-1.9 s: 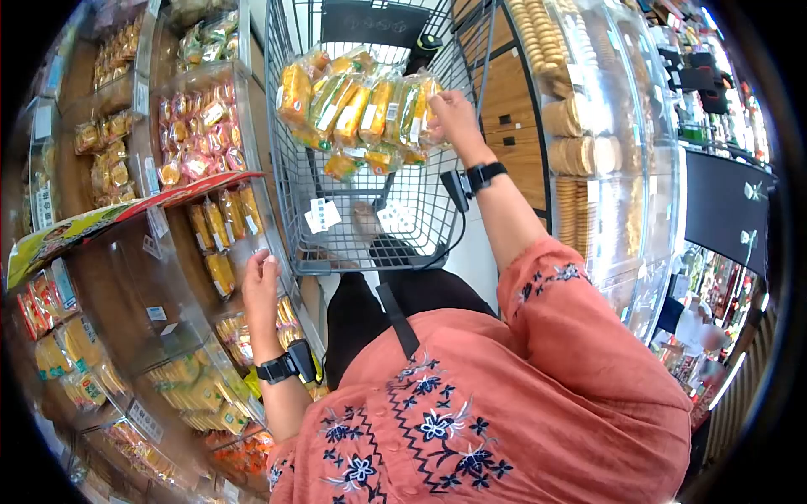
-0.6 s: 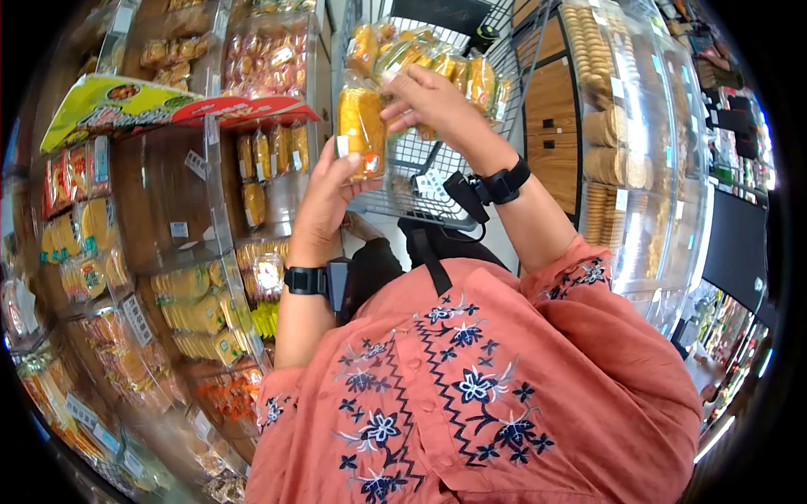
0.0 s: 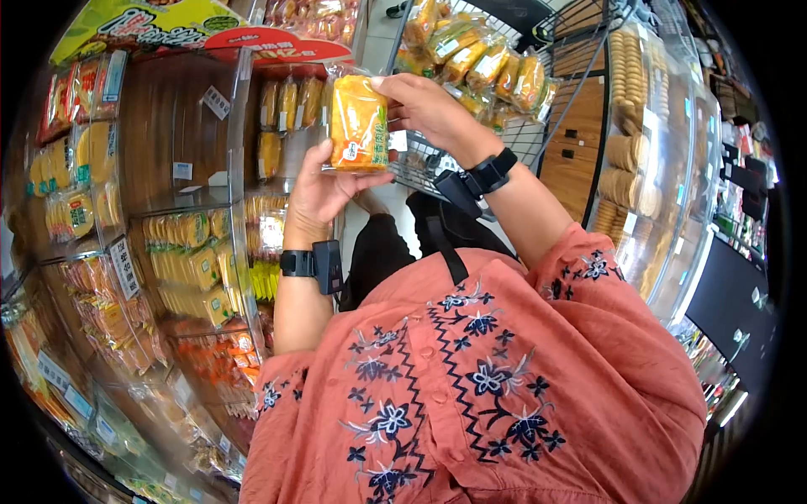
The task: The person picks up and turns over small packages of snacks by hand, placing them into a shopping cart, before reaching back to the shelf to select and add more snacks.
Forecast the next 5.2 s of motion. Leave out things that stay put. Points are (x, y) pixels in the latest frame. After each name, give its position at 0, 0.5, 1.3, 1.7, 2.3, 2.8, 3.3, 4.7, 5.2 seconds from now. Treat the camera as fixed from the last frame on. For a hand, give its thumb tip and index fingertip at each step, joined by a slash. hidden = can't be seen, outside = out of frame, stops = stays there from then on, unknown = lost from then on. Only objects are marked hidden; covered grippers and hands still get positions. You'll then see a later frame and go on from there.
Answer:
yellow cake packet in clear wrap: (358, 122) (333, 135) (302, 146) (301, 149) (302, 150) (298, 148) (297, 150) (289, 159) (285, 160)
left hand: (326, 135)/(370, 125) (314, 155)/(323, 144) (302, 160)/(283, 149) (299, 157)/(282, 147) (306, 154)/(283, 146) (302, 150)/(279, 146) (301, 147)/(287, 144) (284, 130)/(276, 126) (272, 127)/(266, 127)
right hand: (377, 79)/(372, 94) (335, 99)/(346, 103) (321, 140)/(330, 134) (320, 151)/(328, 145) (312, 158)/(319, 156) (312, 158)/(319, 156) (298, 143)/(302, 141) (292, 137)/(291, 140) (283, 139)/(289, 133)

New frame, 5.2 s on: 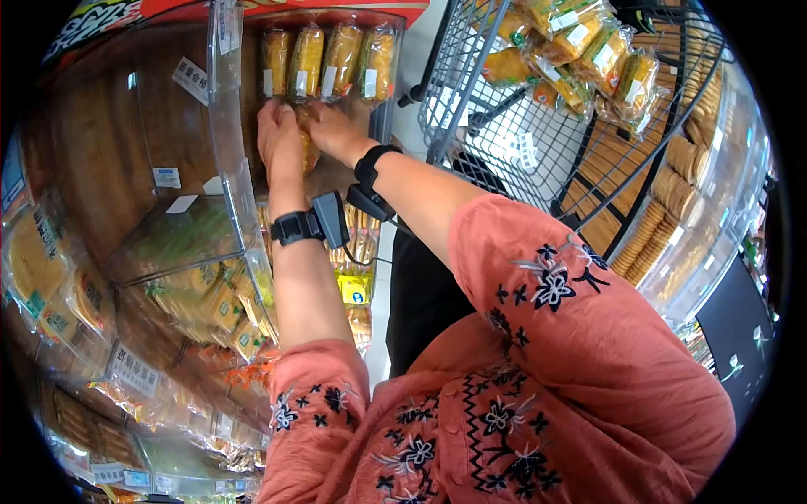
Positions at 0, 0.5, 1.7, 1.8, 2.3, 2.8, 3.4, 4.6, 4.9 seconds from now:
yellow cake packet in clear wrap: (604, 57) (604, 57) (604, 57) (604, 57) (611, 53) (612, 64) (626, 117) (335, 158) (337, 145)
left hand: (284, 105)/(276, 101) (315, 137)/(294, 135) (340, 111)/(331, 102) (358, 125)/(350, 114) (473, 168)/(449, 146) (470, 192)/(448, 167) (605, 196)/(571, 123) (339, 161)/(335, 144) (347, 152)/(318, 143)
right hand: (302, 118)/(309, 104) (313, 123)/(312, 123) (497, 129)/(478, 130) (566, 109)/(550, 108) (603, 66)/(606, 75) (612, 83)/(599, 85) (655, 204)/(633, 157) (473, 209)/(470, 160) (476, 197)/(471, 156)

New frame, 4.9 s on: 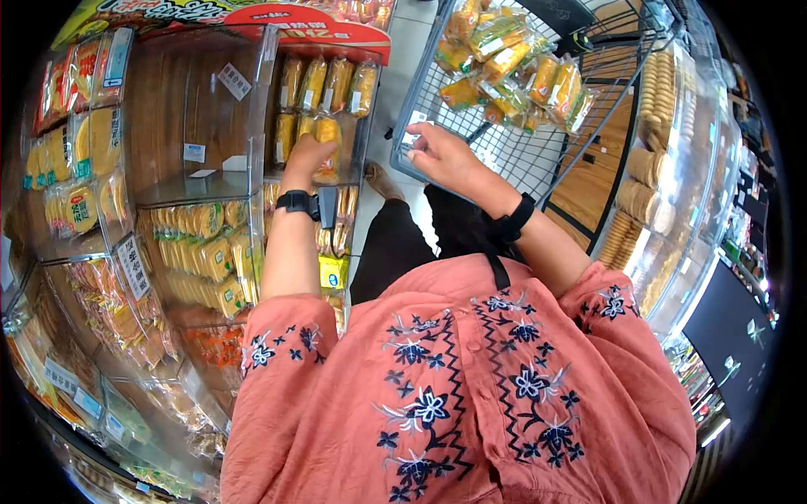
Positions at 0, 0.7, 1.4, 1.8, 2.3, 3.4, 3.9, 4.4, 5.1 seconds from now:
yellow cake packet in clear wrap: (565, 89) (565, 89) (565, 89) (564, 89) (558, 82) (394, 125) (325, 130) (337, 145) (352, 133)
left hand: (334, 146)/(314, 142) (340, 136)/(318, 130) (336, 129)/(312, 131) (353, 123)/(335, 125) (384, 146)/(368, 141) (379, 119)/(403, 114) (319, 126)/(327, 123) (348, 140)/(331, 144) (359, 138)/(333, 129)
right hand: (413, 156)/(411, 132) (422, 148)/(421, 131) (454, 139)/(453, 123) (574, 93)/(588, 93) (555, 91)/(581, 89) (443, 123)/(426, 106) (416, 124)/(407, 111) (430, 133)/(422, 121) (441, 133)/(433, 126)

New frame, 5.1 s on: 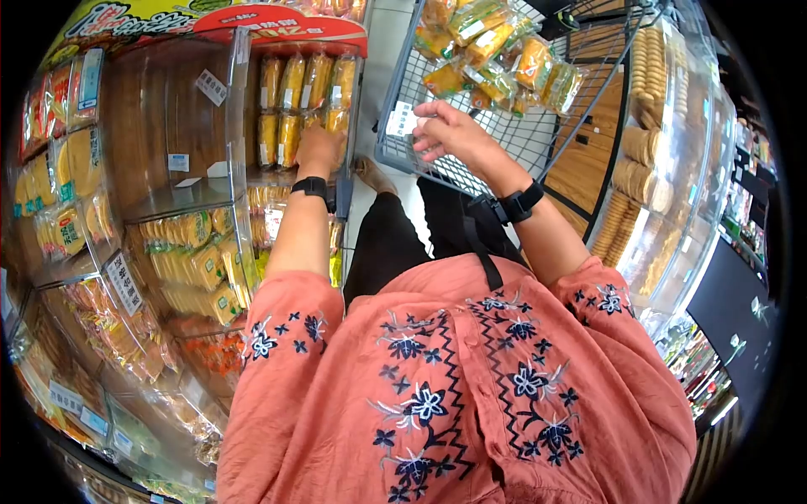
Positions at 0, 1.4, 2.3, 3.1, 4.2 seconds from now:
yellow cake packet in clear wrap: (490, 42) (490, 42) (488, 41) (491, 88) (392, 121)
left hand: (342, 133)/(315, 126) (339, 140)/(326, 140) (372, 155)/(363, 152) (501, 115)/(475, 52) (382, 153)/(380, 139)
right hand: (423, 122)/(415, 115) (472, 106)/(464, 106) (515, 16)/(513, 12) (556, 62)/(543, 67) (421, 89)/(413, 82)

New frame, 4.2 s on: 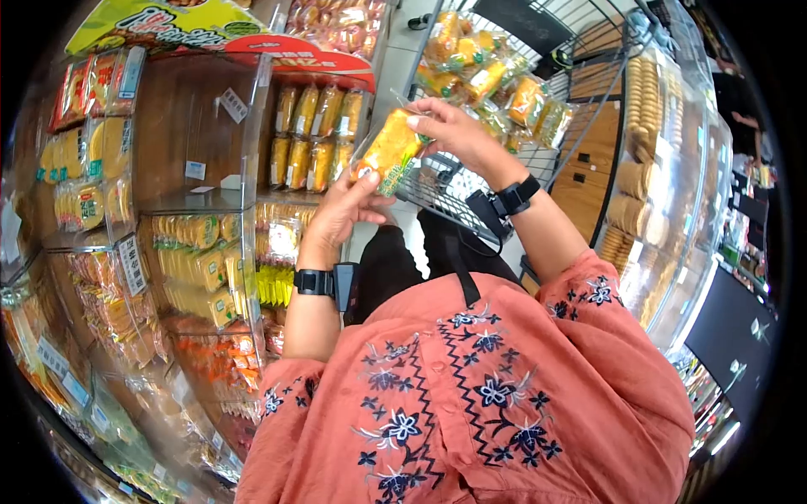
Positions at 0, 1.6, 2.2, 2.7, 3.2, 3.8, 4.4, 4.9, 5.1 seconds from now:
yellow cake packet in clear wrap: (390, 150) (284, 100) (278, 105) stops
yellow cake packet in clear wrap: (444, 37) (444, 37) (444, 37) (464, 42) (473, 97) (365, 135) (355, 144) (304, 120) (302, 108)
left hand: (375, 174)/(376, 165) (286, 132)/(281, 132) (303, 145)/(305, 150) (336, 156)/(336, 154) (400, 117)/(405, 114) (346, 153)/(373, 143) (335, 162)/(352, 147) (309, 142)/(297, 133) (302, 129)/(282, 119)
right hand: (411, 119)/(407, 114) (283, 111)/(284, 111) (445, 45)/(451, 38) (484, 45)/(485, 46) (546, 110)/(546, 109) (419, 154)/(412, 147) (363, 138)/(365, 128) (327, 126)/(335, 114) (311, 117)/(320, 109)

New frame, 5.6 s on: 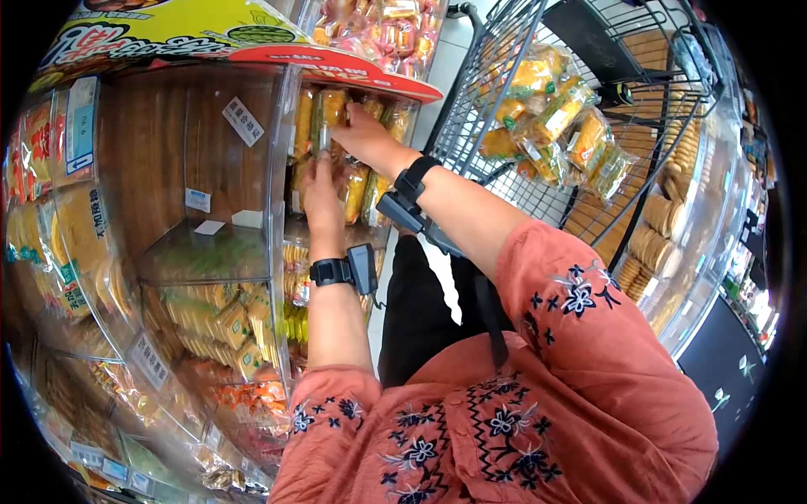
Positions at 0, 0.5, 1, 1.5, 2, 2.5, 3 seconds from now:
yellow cake packet in clear wrap: (561, 112) (561, 112) (561, 112) (561, 112) (564, 112) (587, 173) (482, 228)
left hand: (324, 154)/(328, 152) (317, 151)/(323, 152) (325, 154)/(327, 152) (372, 205)/(362, 196) (411, 240)/(395, 225) (521, 248)/(498, 201) (477, 285)/(464, 227)
right hand: (330, 129)/(347, 105) (330, 135)/(341, 121) (332, 140)/(338, 128) (541, 129)/(541, 128) (552, 115)/(560, 120) (613, 204)/(598, 173) (549, 258)/(516, 227)

